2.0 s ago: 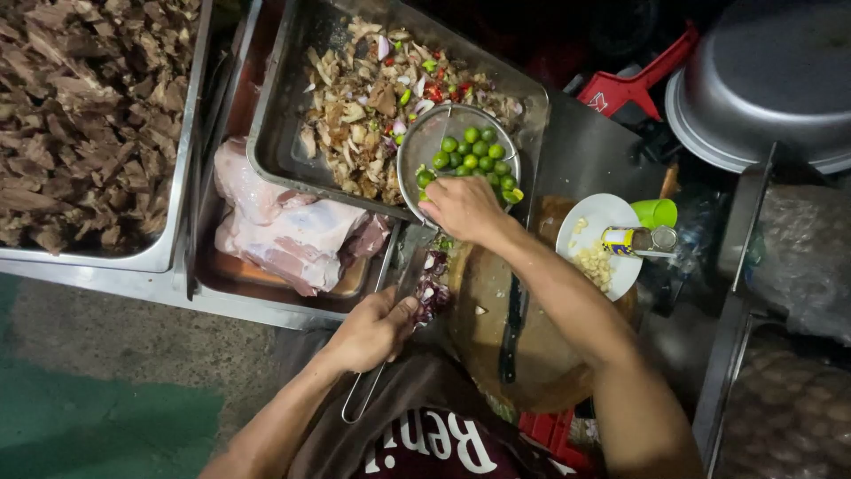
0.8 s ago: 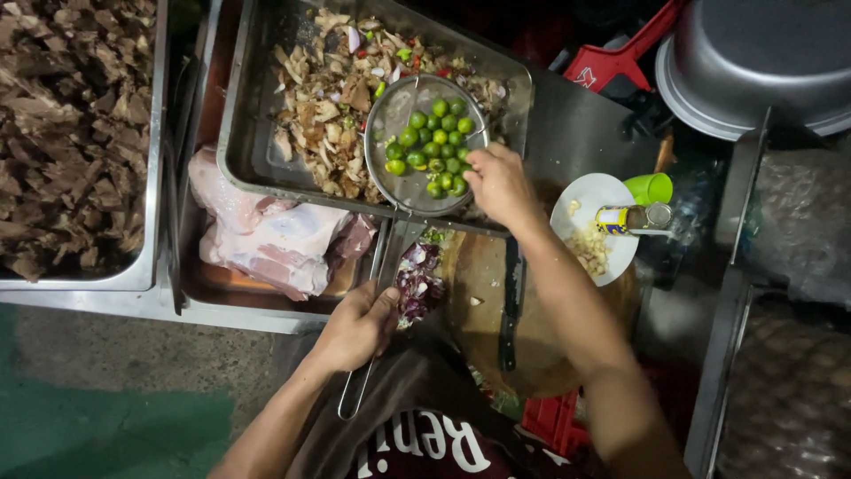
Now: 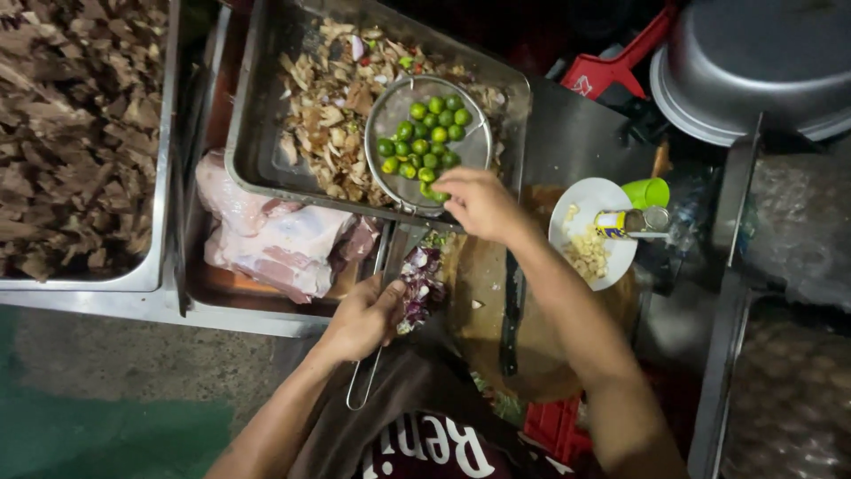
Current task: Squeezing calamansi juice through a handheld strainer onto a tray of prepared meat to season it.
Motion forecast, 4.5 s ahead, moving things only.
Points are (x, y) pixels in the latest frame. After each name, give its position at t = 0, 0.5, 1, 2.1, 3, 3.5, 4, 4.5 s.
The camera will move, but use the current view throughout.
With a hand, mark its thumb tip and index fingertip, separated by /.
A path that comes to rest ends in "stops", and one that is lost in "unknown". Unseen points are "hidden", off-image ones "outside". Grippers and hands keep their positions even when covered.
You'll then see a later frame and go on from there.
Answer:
left hand: (400, 283)/(405, 305) (401, 289)/(407, 311) (396, 288)/(402, 309) (396, 278)/(394, 325) (399, 288)/(394, 336) (393, 285)/(386, 330) (394, 283)/(394, 315) (398, 287)/(400, 314)
right hand: (447, 202)/(435, 190) (435, 202)/(445, 188) (431, 200)/(450, 200) (475, 223)/(487, 220) (438, 176)/(439, 166) (429, 176)/(437, 163) (428, 177)/(437, 172) (429, 176)/(443, 180)

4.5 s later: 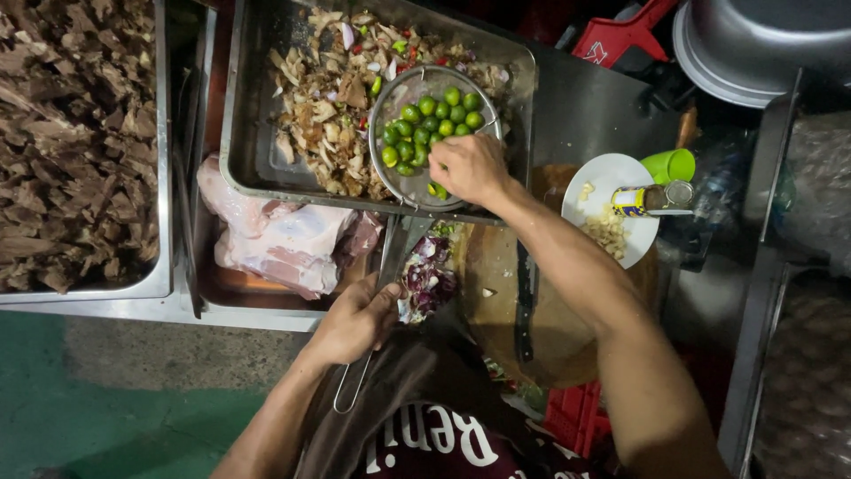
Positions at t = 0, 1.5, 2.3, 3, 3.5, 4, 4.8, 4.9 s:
bunch of green calamansi: (429, 132) (437, 162) (429, 156) (414, 156) (422, 157) (422, 157) (413, 149) (413, 148)
right hand: (429, 165)/(445, 169) (428, 135)/(431, 119) (417, 102)/(432, 119) (430, 144)/(433, 147) (432, 157)/(443, 149) (434, 145)/(441, 149) (425, 164)/(435, 114) (428, 159)/(434, 106)

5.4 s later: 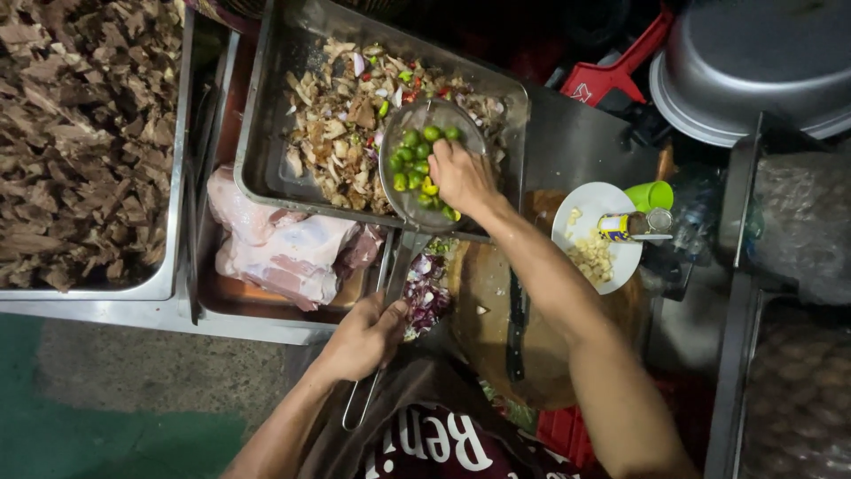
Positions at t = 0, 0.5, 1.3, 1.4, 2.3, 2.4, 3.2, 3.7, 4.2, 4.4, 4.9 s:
bunch of green calamansi: (423, 165) (427, 187) (406, 171) (408, 174) (431, 174) (429, 171) (425, 162) (432, 158) stops
right hand: (426, 165)/(437, 163) (430, 152)/(432, 149) (405, 169)/(415, 157) (406, 167)/(418, 155) (458, 148)/(452, 132) (472, 168)/(470, 162) (454, 177)/(455, 154) (418, 210)/(409, 198) (414, 210)/(426, 205) (413, 213)/(426, 207) (417, 206)/(434, 214)

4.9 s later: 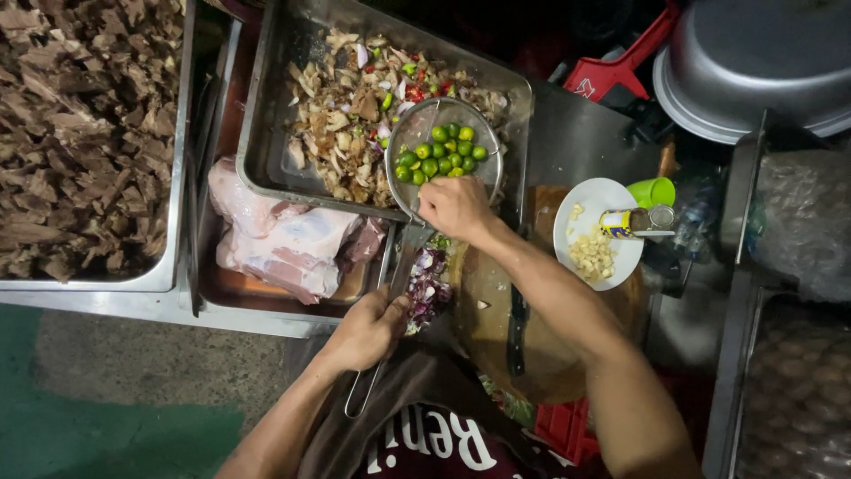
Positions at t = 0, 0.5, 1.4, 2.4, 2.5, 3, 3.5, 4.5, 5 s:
bunch of green calamansi: (440, 154) (433, 183) (438, 187) (435, 184) (432, 184) (434, 175) (433, 174) (447, 162) (446, 172)
right hand: (420, 201)/(437, 208) (425, 165)/(430, 162) (434, 189)/(428, 172) (427, 160)/(440, 168) (426, 159)/(437, 162) (436, 168)/(431, 154) (430, 167)/(447, 168) (416, 181)/(418, 174) (422, 185)/(436, 186)

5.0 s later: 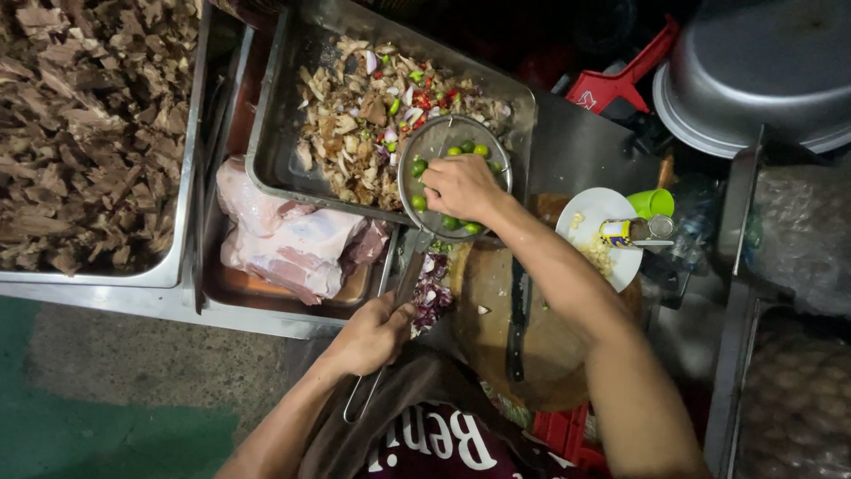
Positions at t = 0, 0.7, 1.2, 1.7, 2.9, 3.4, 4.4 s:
metal mesh strainer with wire handle: (452, 184) (440, 171) (447, 174) stops
right hand: (427, 189)/(441, 190) (472, 215)/(475, 208) (467, 200)/(465, 180) (463, 197)/(471, 184) (465, 199)/(461, 184) (455, 196)/(473, 197) (454, 214)/(449, 200)

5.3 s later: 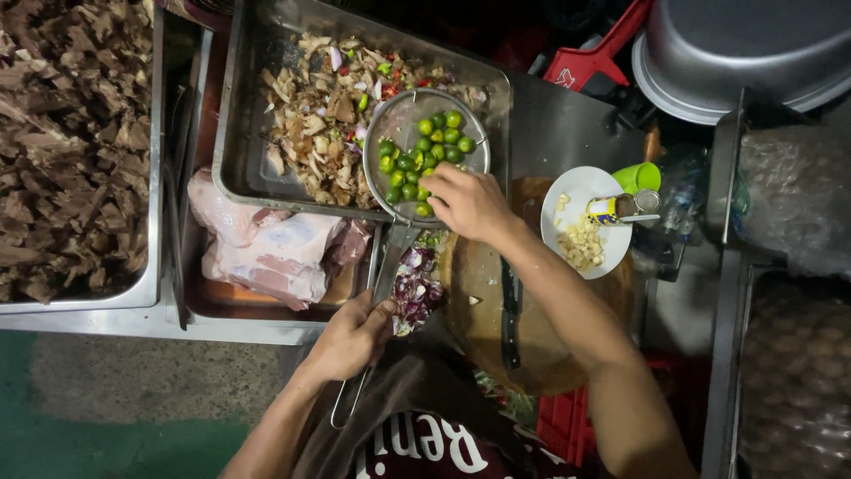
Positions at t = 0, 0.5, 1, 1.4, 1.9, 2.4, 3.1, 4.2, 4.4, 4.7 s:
right hand: (426, 199)/(422, 188) (425, 206)/(423, 196) (433, 201)/(423, 191) (432, 213)/(425, 196) (428, 209)/(438, 201) (433, 201)/(441, 196) (459, 198)/(456, 187) (450, 197)/(461, 197) (448, 198)/(459, 201) (452, 191)/(468, 196)

